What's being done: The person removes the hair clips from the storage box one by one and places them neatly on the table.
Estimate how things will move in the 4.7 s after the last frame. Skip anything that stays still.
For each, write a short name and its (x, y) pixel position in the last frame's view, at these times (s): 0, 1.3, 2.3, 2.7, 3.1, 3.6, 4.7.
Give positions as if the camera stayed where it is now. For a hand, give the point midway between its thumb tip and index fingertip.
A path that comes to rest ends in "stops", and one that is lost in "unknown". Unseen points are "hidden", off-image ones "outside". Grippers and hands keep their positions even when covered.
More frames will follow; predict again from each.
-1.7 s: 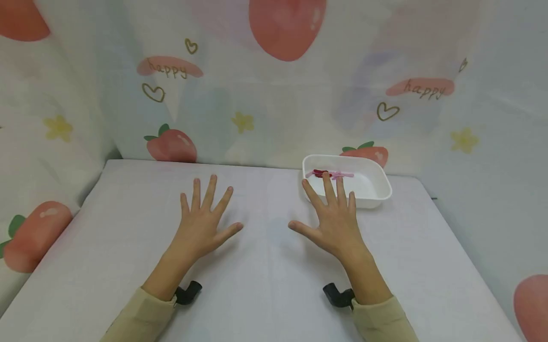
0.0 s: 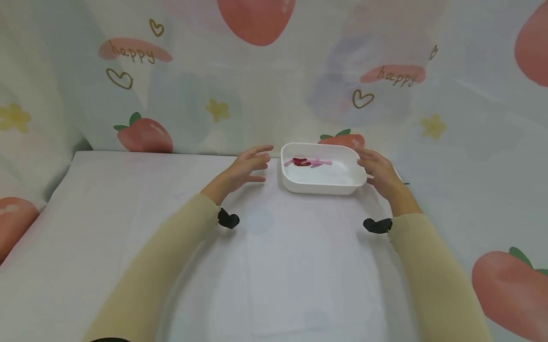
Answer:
white plastic storage box: (324, 168) (323, 168) (316, 174) (311, 178) (305, 182) (296, 186) (281, 198)
light pink hair clip: (326, 162) (326, 162) (321, 167) (316, 171) (309, 175) (302, 178) (288, 188)
pink open-frame hair clip: (316, 163) (316, 163) (310, 167) (305, 170) (298, 174) (291, 179) (277, 189)
solid pink teardrop hair clip: (316, 166) (316, 166) (310, 171) (305, 174) (299, 178) (291, 182) (276, 192)
left hand: (281, 152) (294, 159) (287, 164) (282, 167) (274, 173) (265, 178) (246, 191)
right hand: (366, 155) (367, 163) (361, 169) (357, 173) (352, 176) (344, 181) (330, 193)

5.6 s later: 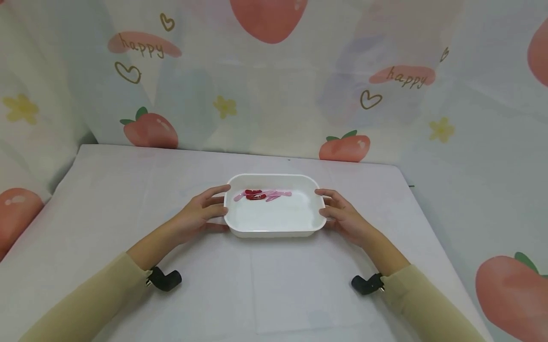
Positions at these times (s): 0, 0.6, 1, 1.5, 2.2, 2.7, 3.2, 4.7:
light pink hair clip: (285, 194) (282, 191) (282, 191) (282, 191) (282, 191) (282, 192) (283, 194) (316, 183)
right hand: (327, 201) (324, 198) (325, 189) (312, 173) (288, 186) (289, 196) (289, 193) (324, 175)

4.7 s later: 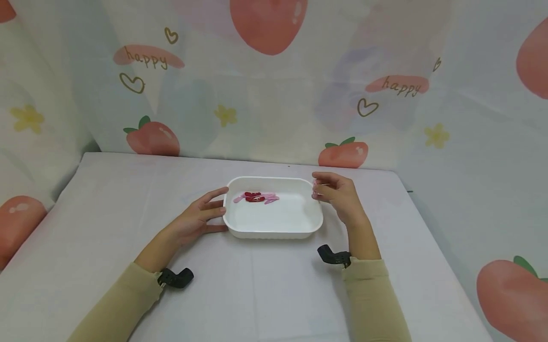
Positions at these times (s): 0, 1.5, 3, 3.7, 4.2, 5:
light pink hair clip: (315, 188) (327, 203) (325, 207) stops
right hand: (323, 180) (335, 194) (324, 179) (303, 184) (289, 172) (281, 188)

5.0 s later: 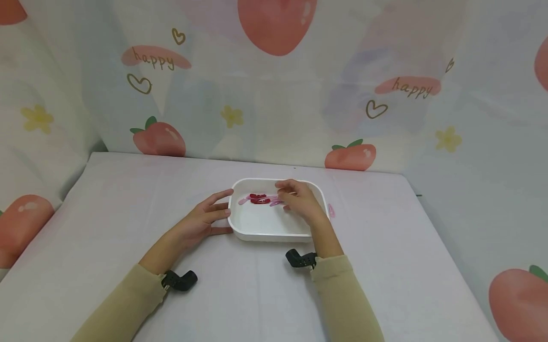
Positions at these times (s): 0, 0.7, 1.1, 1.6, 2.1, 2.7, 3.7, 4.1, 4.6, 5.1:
pink open-frame hair clip: (276, 200) (275, 208) (276, 209) (278, 205) (280, 195) (299, 183) (327, 188) (334, 189) (337, 195) (339, 203)
right hand: (287, 190) (286, 197) (287, 204) (287, 206) (284, 191) (304, 179) (332, 184) (341, 184) (345, 189) (347, 194)

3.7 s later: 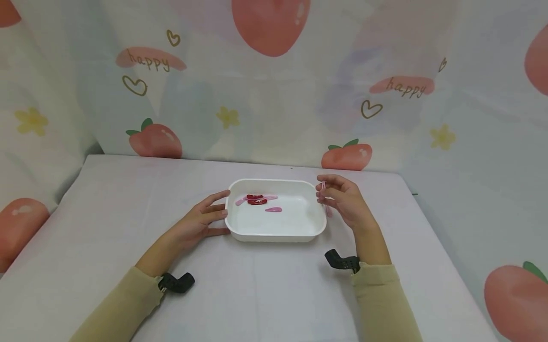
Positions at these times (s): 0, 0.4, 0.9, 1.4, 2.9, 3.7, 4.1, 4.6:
pink open-frame hair clip: (323, 188) (331, 189) (334, 195) (335, 202) (334, 210) stops
right hand: (328, 184) (337, 183) (341, 189) (344, 194) (340, 182) (298, 177) (285, 184) (280, 198)

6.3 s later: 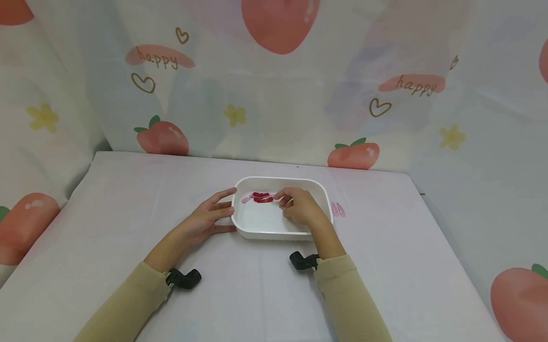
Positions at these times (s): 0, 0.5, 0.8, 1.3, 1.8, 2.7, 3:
solid pink teardrop hair clip: (283, 208) (282, 200) (282, 190) (294, 187) (304, 187) (344, 184) (349, 190)
right hand: (289, 206) (289, 195) (291, 189) (302, 183) (311, 178) (353, 178) (357, 185)

